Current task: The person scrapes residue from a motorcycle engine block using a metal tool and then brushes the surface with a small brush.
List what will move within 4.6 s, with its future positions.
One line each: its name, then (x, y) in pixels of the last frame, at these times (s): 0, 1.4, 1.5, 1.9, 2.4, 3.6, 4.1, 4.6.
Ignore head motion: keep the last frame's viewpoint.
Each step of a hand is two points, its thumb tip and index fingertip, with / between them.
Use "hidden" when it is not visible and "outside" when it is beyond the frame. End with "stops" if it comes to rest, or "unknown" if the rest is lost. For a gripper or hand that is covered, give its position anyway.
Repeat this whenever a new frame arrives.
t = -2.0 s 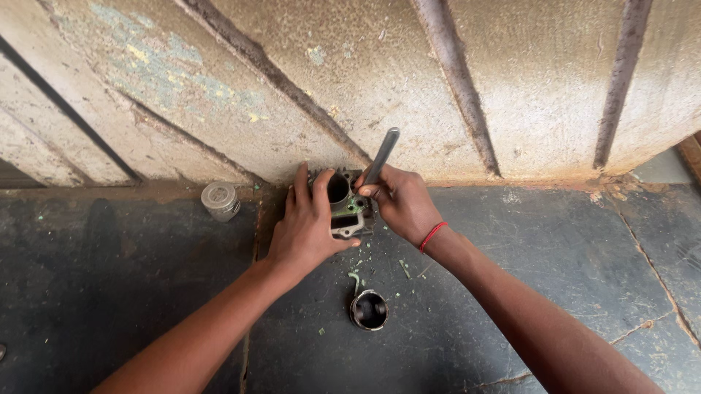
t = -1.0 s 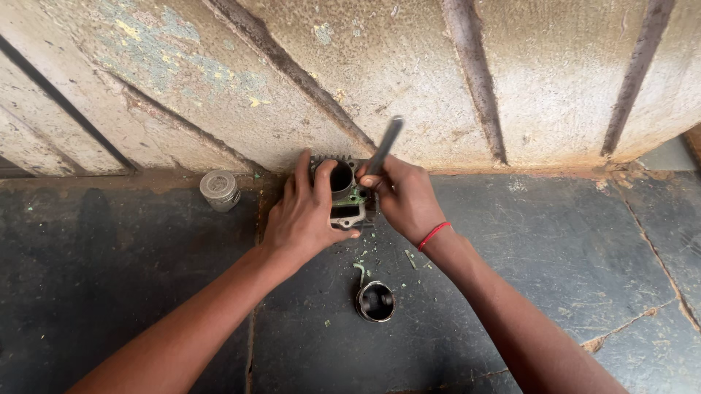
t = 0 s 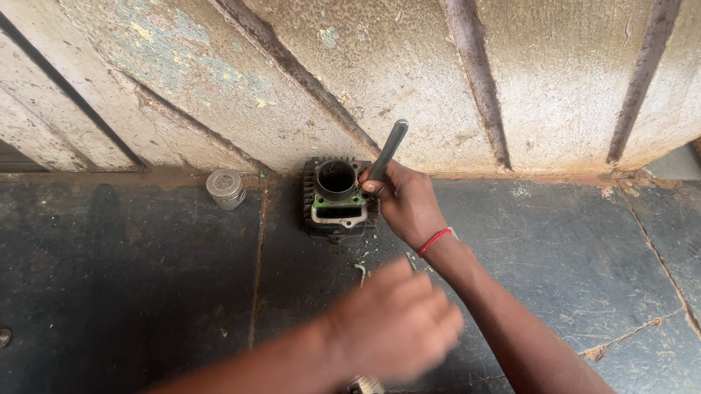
flat steel scraper tool: (383, 160) (385, 154) (384, 154) (384, 153) (383, 151) (385, 153) (386, 146) (390, 147)
metal piston: (367, 385) hidden hidden (353, 319) hidden (355, 318) stops
left hand: (444, 345)/(430, 326) (353, 335)/(364, 305) (341, 328)/(344, 299) (378, 343)/(371, 320) (349, 319)/(363, 284) (362, 242)/(319, 161) (369, 236)/(319, 155) (367, 238)/(321, 158)

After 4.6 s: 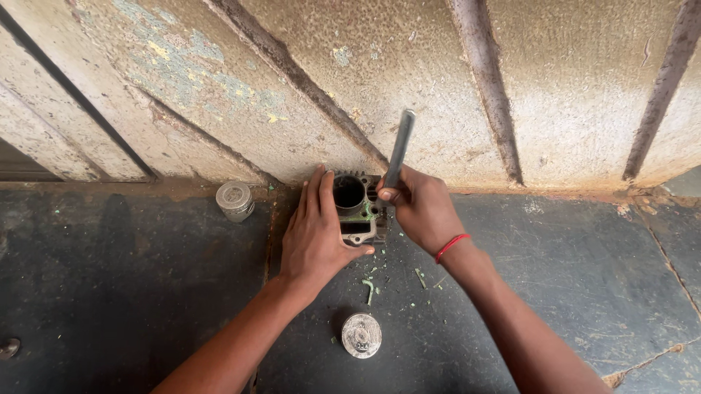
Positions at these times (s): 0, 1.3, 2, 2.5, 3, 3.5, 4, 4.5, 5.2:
right hand: (384, 192)/(385, 193) (388, 195)/(391, 196) (384, 198)/(390, 200) (381, 199)/(387, 202) (380, 190)/(384, 190) (383, 181)/(389, 184) (375, 187)/(378, 181) stops

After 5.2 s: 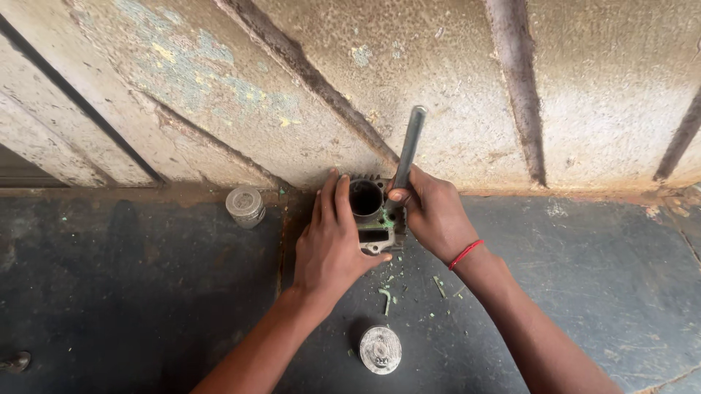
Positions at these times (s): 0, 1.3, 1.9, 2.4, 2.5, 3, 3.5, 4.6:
flat steel scraper tool: (406, 158) (411, 164) (420, 173) (428, 191) (436, 195) (436, 191) (428, 191) (420, 167)
right hand: (393, 190)/(395, 185) (392, 194)/(397, 188) (400, 199)/(395, 194) (406, 199)/(395, 200) (412, 204)/(398, 202) (413, 203)/(399, 199) (406, 202)/(397, 197) (397, 194)/(401, 192)

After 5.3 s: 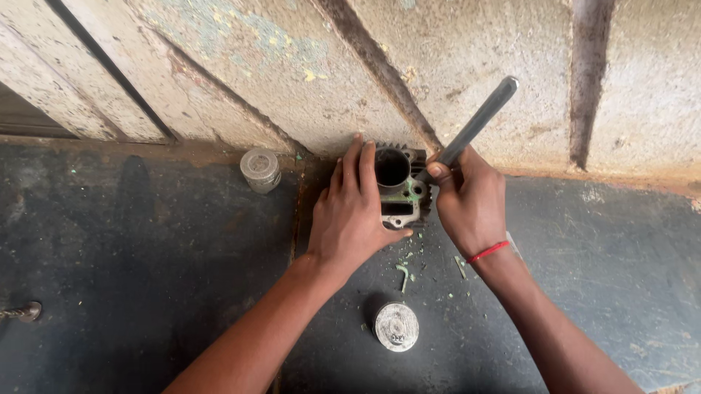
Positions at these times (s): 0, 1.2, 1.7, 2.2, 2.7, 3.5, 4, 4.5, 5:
flat steel scraper tool: (464, 135) (449, 140) (454, 142) (452, 142) (449, 130) (451, 123) (448, 119) (448, 119) (464, 128)

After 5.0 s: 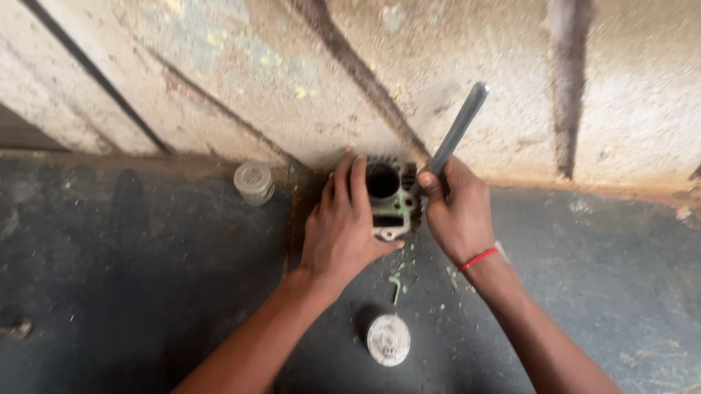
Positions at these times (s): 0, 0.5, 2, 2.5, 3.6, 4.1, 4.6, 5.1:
flat steel scraper tool: (449, 142) (449, 155) (481, 182) (478, 187) (478, 187) (478, 178) (475, 192) (474, 191)
right hand: (423, 170)/(430, 177) (421, 190)/(429, 193) (425, 188)/(428, 188) (422, 192)/(429, 194) (421, 191)/(427, 190) (424, 189)/(432, 208) (420, 197)/(428, 201) (419, 194)/(422, 200)

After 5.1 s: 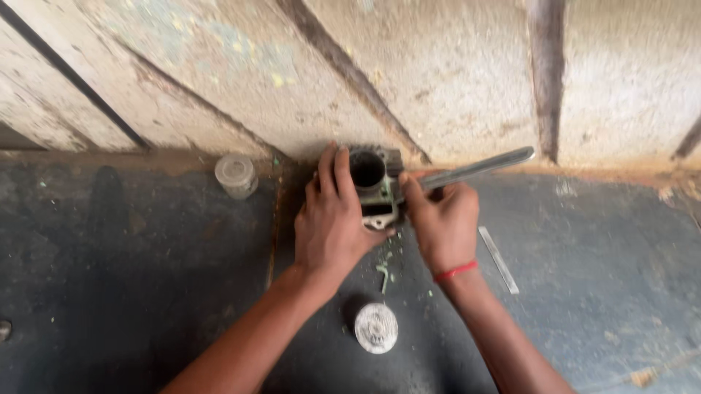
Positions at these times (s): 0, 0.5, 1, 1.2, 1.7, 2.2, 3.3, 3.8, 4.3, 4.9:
flat steel scraper tool: (460, 173) (473, 170) (482, 164) (467, 165) (464, 170) (459, 170) (467, 168) (468, 164) (457, 153) (480, 193)
right hand: (405, 177)/(409, 183) (414, 170)/(415, 194) (423, 161)/(420, 168) (410, 172)/(411, 174) (410, 175)/(411, 178) (405, 172)/(406, 176) (411, 169)/(410, 187) (412, 168)/(413, 173) (415, 172)/(416, 184) (490, 201)/(489, 202)

